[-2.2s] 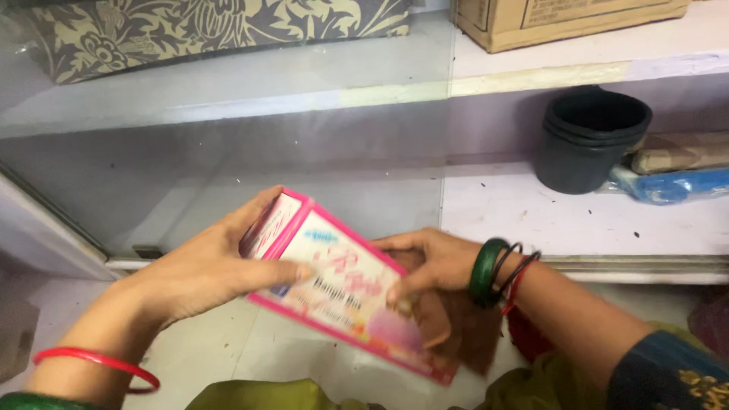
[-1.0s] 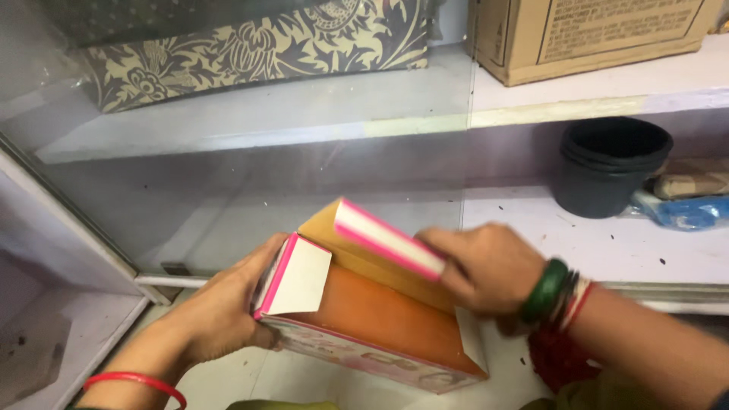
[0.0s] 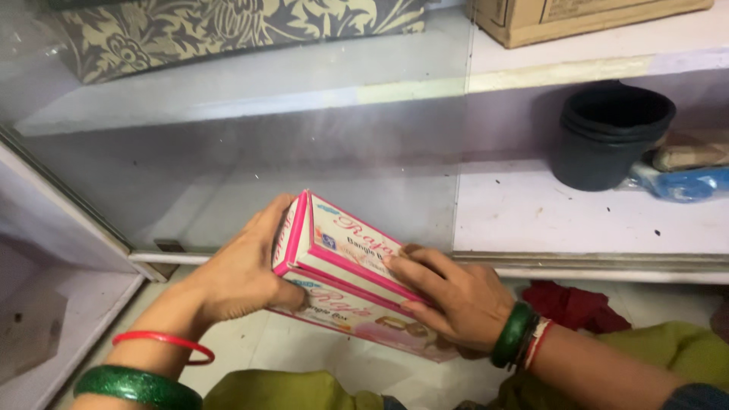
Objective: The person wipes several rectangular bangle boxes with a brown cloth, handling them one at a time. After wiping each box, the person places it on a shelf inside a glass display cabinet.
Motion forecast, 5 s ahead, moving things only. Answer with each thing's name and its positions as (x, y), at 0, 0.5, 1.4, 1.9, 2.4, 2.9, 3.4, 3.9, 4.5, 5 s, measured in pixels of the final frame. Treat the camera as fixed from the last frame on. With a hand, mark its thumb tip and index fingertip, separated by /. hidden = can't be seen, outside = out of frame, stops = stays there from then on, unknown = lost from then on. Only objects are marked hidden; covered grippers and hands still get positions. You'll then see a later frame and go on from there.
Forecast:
pink and white Raja bangle box: (359, 279) (353, 268) (371, 264) (453, 16) hidden hidden hidden hidden hidden hidden
brown cloth: (471, 301) (456, 312) (453, 359) outside hidden hidden hidden hidden hidden hidden
left hand: (303, 300)/(306, 204) (307, 294)/(308, 176) (332, 291)/(341, 159) outside unknown
right hand: (411, 307)/(395, 259) (414, 261)/(405, 206) (482, 292)/(470, 276) outside unknown

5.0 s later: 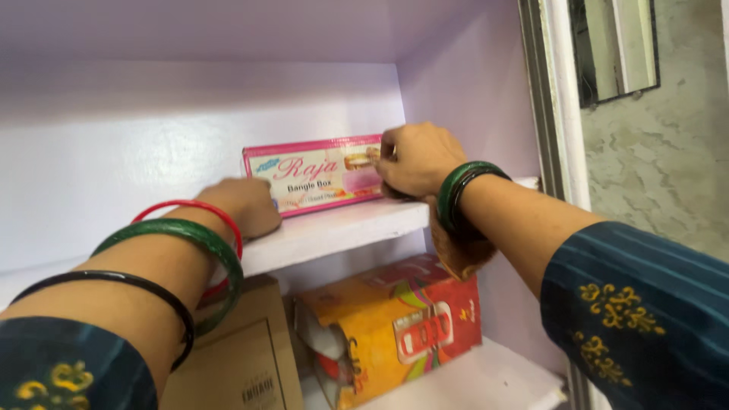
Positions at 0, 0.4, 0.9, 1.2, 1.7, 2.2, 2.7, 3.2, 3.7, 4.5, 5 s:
pink and white Raja bangle box: (336, 173) (331, 213) hidden hidden hidden hidden hidden hidden hidden hidden hidden
brown cloth: (458, 248) (457, 289) outside outside outside hidden hidden hidden hidden hidden outside
left hand: (267, 217)/(262, 206) (399, 282)/(385, 244) outside outside unknown
right hand: (381, 167)/(389, 161) (396, 216)/(414, 210) outside outside unknown

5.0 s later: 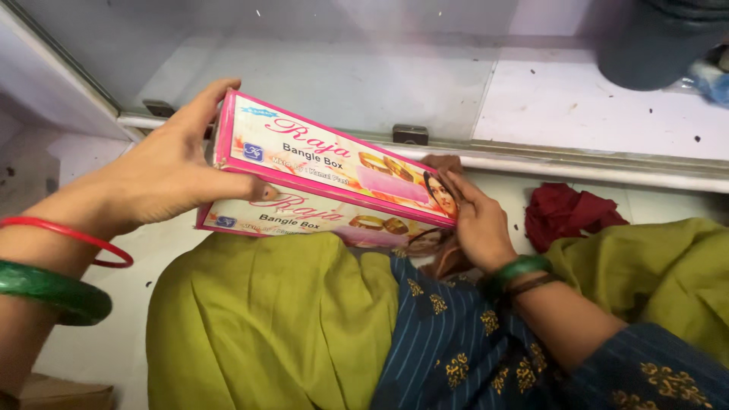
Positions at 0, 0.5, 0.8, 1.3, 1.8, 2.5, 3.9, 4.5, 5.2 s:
pink and white Raja bangle box: (330, 177) (325, 188) (324, 177) (322, 160) (328, 168) (312, 164) (322, 161) (326, 151) (315, 159)
brown cloth: (447, 222) (457, 244) (444, 235) (385, 151) (415, 184) (326, 124) (447, 209) (427, 202) (336, 145)
left hand: (263, 193)/(241, 83) (237, 177)/(213, 68) (252, 150)/(226, 111) (265, 198)/(248, 101) (266, 201)/(251, 92) (253, 200)/(241, 88) (255, 190)/(233, 95) (271, 174)/(239, 50) (252, 123)/(224, 120)
right hand: (464, 199)/(446, 171) (471, 188)/(454, 176) (471, 183)/(468, 173) (340, 149)/(316, 91) (429, 172)/(423, 153) (292, 114)/(262, 76) (404, 174)/(400, 138) (454, 188)/(444, 168) (293, 172)/(291, 125)

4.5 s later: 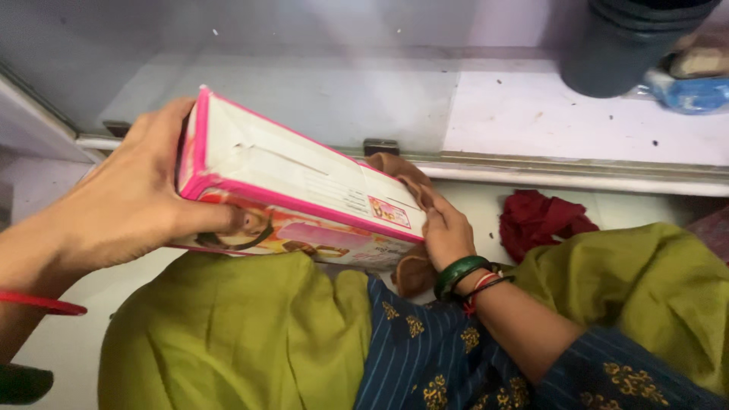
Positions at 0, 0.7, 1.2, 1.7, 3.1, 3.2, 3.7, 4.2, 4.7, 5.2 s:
pink and white Raja bangle box: (302, 188) (294, 193) (272, 175) (295, 193) (271, 200) (275, 201) (296, 183) hidden hidden hidden
brown cloth: (410, 228) (307, 188) (418, 214) (356, 151) (352, 188) (324, 158) (383, 273) hidden hidden hidden
left hand: (241, 222)/(204, 100) (226, 164)/(200, 161) (237, 201)/(155, 37) (290, 179)/(201, 49) (228, 250)/(237, 101) (247, 249)/(219, 128) (277, 200)/(220, 14) unknown
right hand: (435, 213)/(424, 193) (263, 221)/(260, 172) (448, 189)/(437, 174) (271, 79)/(277, 14) (303, 62)/(271, 64) (278, 44)/(235, 59) (370, 241)/(348, 225) unknown

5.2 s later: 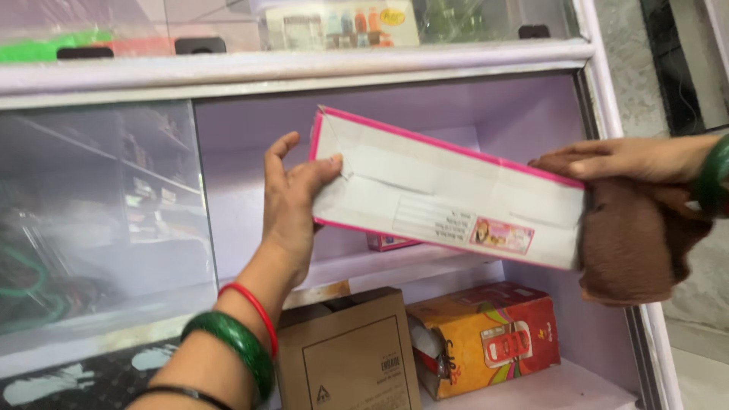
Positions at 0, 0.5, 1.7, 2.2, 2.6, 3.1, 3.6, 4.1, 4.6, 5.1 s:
pink and white Raja bangle box: (444, 191) (425, 230) (242, 246) (273, 242) (275, 241) (275, 240) (280, 244) (286, 268) hidden hidden
brown cloth: (632, 239) (587, 236) (397, 278) (390, 283) (383, 277) (385, 281) (387, 286) (414, 292) outside outside
left hand: (331, 165)/(298, 139) (330, 194)/(311, 160) (313, 246)/(268, 202) (329, 259)/(302, 208) (336, 255)/(324, 218) (331, 247)/(299, 228) (310, 241)/(289, 246) (405, 242)/(377, 221) outside outside
right hand: (567, 173)/(550, 163) (525, 189)/(545, 166) (333, 226)/(347, 187) (353, 226)/(366, 201) (357, 217)/(373, 200) (351, 248)/(343, 220) (351, 234)/(355, 226) (391, 220)/(398, 235) outside outside

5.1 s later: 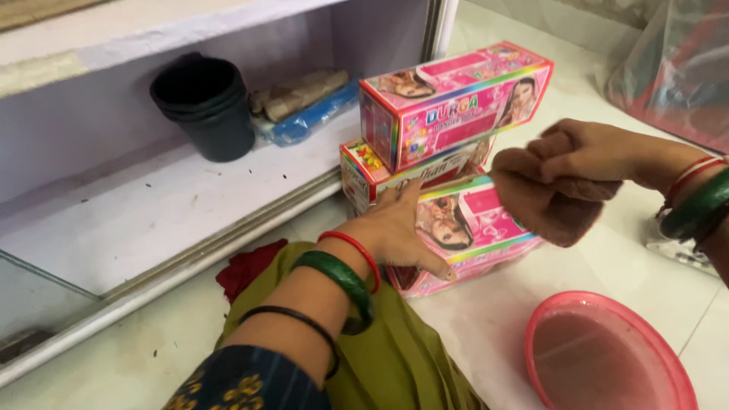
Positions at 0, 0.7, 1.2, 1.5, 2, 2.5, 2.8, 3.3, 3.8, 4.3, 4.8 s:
pink Durga bangle box: (473, 233) (236, 220) outside outside outside outside outside outside outside outside outside
brown cloth: (549, 196) (407, 184) (118, 338) (60, 409) outside outside outside outside outside outside outside
left hand: (444, 275)/(413, 172) (172, 193)/(146, 81) outside outside outside outside outside outside outside outside outside
right hand: (546, 172)/(541, 152) (407, 169)/(412, 184) (101, 326)/(119, 348) (58, 386)/(96, 363) outside outside outside outside outside outside outside

